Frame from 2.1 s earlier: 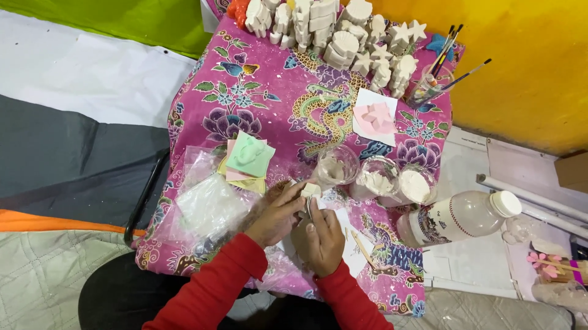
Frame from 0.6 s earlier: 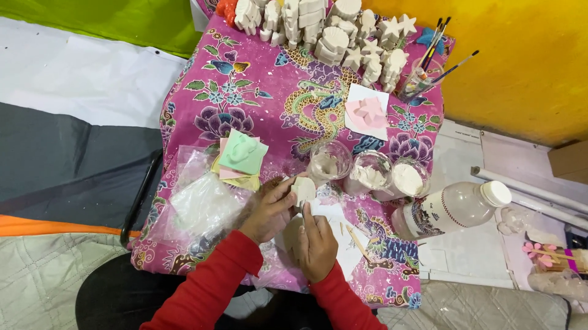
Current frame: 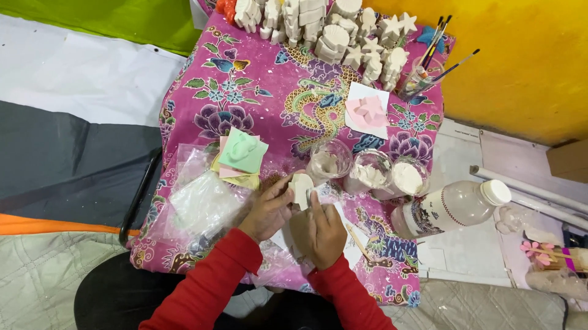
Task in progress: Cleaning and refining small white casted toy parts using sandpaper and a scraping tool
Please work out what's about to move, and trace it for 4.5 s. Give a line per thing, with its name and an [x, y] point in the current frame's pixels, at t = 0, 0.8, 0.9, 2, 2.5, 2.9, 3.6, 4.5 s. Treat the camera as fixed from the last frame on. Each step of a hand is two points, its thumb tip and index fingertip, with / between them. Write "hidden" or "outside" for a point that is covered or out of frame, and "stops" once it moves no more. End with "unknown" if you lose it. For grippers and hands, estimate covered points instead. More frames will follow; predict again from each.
small white plaster shell-shaped cast: [300, 189] [302, 194] [302, 195] [296, 193] [294, 198] [292, 198] [294, 198] [292, 193]
left hand: [291, 193]/[298, 173] [290, 185]/[303, 176] [291, 185]/[303, 177] [287, 189]/[295, 179] [290, 186]/[298, 185] [290, 188]/[295, 192] [290, 199]/[295, 189] [283, 180]/[299, 167]

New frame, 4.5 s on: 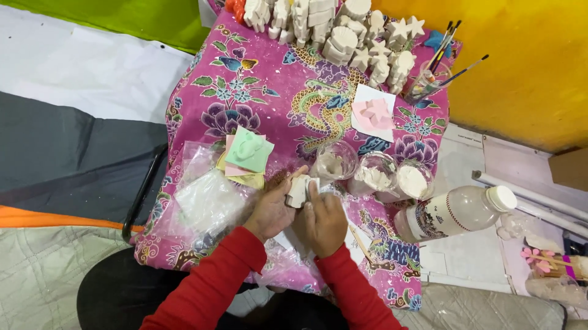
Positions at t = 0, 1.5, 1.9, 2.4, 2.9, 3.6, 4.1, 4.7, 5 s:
folded grey and white sandpaper: [312, 184] [307, 188] [311, 184] [315, 179] [309, 186] [308, 181] [312, 182] [309, 197] [306, 196]
left hand: [288, 178]/[304, 166] [285, 180]/[299, 178] [285, 182]/[302, 184] [290, 178]/[305, 176] [287, 177]/[304, 177] [286, 180]/[302, 178] [296, 188]/[308, 184] [302, 203]/[311, 191] [295, 200]/[293, 187]
right hand: [308, 206]/[308, 183] [304, 206]/[302, 187] [300, 211]/[298, 193] [311, 194]/[311, 177] [306, 203]/[304, 184] [306, 198]/[304, 180] [311, 199]/[307, 181] [319, 212]/[305, 200] [317, 216]/[304, 199]

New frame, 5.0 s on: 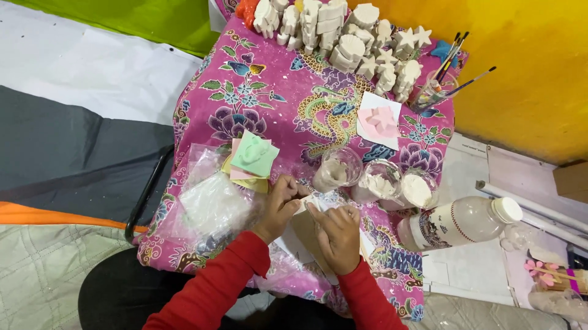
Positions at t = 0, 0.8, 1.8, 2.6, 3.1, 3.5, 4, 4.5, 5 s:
folded grey and white sandpaper: [310, 201] [310, 195] [318, 195] [313, 195] [315, 194] [315, 189] [312, 193] [323, 215] [330, 204]
left hand: [298, 204]/[296, 191] [299, 203]/[291, 191] [312, 215]/[310, 200] [309, 203]/[309, 193] [308, 204]/[307, 198] [308, 205]/[308, 199] [308, 210]/[306, 199] [310, 210]/[310, 195] [312, 212]/[309, 199]
right hand: [321, 220]/[308, 204] [317, 212]/[305, 196] [326, 211]/[314, 192] [315, 215]/[309, 197] [319, 213]/[313, 196] [320, 207]/[314, 190] [315, 211]/[312, 192] [330, 231]/[325, 210] [332, 216]/[329, 205]

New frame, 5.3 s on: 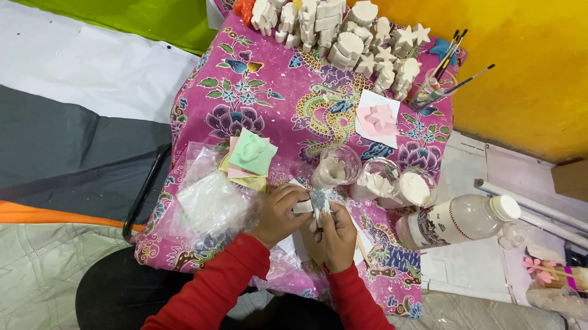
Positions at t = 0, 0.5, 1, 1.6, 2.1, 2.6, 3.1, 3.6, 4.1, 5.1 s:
small white plaster shell-shaped cast: [302, 206] [304, 206] [302, 206] [305, 203] [303, 200] [302, 196] [304, 193] [304, 197] [298, 195] [293, 188]
folded grey and white sandpaper: [319, 203] [321, 200] [319, 206] [329, 202] [317, 198] [316, 200] [318, 198] [318, 194] [313, 193] [305, 194]
left hand: [313, 211]/[310, 197] [312, 210]/[309, 198] [311, 210]/[308, 197] [313, 210]/[310, 196] [314, 207]/[307, 195] [313, 207]/[307, 194] [309, 205]/[306, 188] [308, 203]/[305, 188] [306, 197]/[302, 186] [297, 185]/[291, 180]
right hand: [326, 213]/[323, 203] [326, 213]/[329, 201] [324, 219]/[326, 206] [333, 212]/[336, 207] [326, 214]/[319, 196] [325, 214]/[318, 195] [325, 215]/[320, 193] [322, 211]/[317, 192] [320, 212]/[314, 190] [316, 209]/[305, 190]

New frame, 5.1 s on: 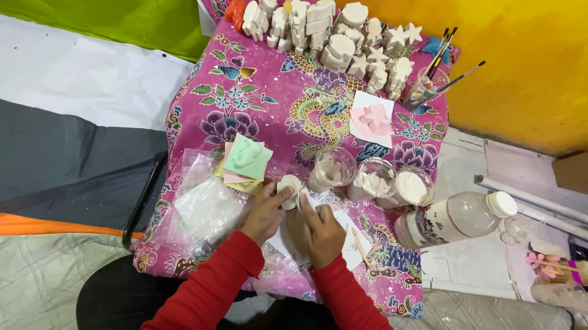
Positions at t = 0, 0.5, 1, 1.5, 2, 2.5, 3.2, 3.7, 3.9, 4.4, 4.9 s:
small white plaster shell-shaped cast: [289, 191] [293, 196] [298, 201] [298, 205] [295, 204] [292, 192] [293, 194] [291, 192] [293, 198] [292, 193] [291, 193]
folded grey and white sandpaper: [301, 197] [308, 190] [312, 186] [312, 191] [309, 191] [304, 192] [307, 194] [304, 201] [306, 193] [310, 200] [304, 202]
left hand: [293, 188]/[288, 183] [303, 195]/[298, 184] [304, 203]/[302, 191] [304, 206]/[304, 197] [302, 205]/[302, 193] [296, 194]/[293, 185] [300, 196]/[293, 179] stops
right hand: [312, 211]/[301, 192] [316, 206]/[306, 188] [319, 200]/[303, 182] [319, 203]/[305, 185] [313, 205]/[305, 187] [315, 211]/[304, 190] [318, 207]/[309, 188] [316, 218]/[304, 199] [313, 207]/[307, 188] [317, 216]/[306, 197] [316, 218]/[302, 199]

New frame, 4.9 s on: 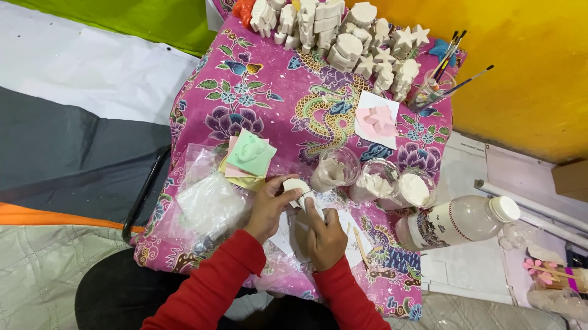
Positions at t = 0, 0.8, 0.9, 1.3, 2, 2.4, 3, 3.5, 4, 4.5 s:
folded grey and white sandpaper: [308, 200] [317, 192] [316, 190] [314, 197] [311, 197] [315, 196] [314, 202] [313, 201] [313, 184] [314, 186]
left hand: [303, 193]/[298, 176] [308, 198]/[307, 181] [308, 199]/[307, 182] [306, 196]/[306, 180] [303, 193]/[303, 179] [296, 194]/[299, 184] [292, 186]/[297, 184] [291, 185]/[296, 182] [302, 196]/[304, 185] [304, 198]/[306, 183]
right hand: [319, 216]/[306, 197] [320, 208]/[311, 190] [321, 205]/[310, 187] [325, 209]/[312, 192] [315, 212]/[309, 193] [314, 210]/[308, 193] [324, 217]/[313, 202] [328, 217]/[315, 201] [325, 206]/[312, 184] [323, 209]/[311, 187]

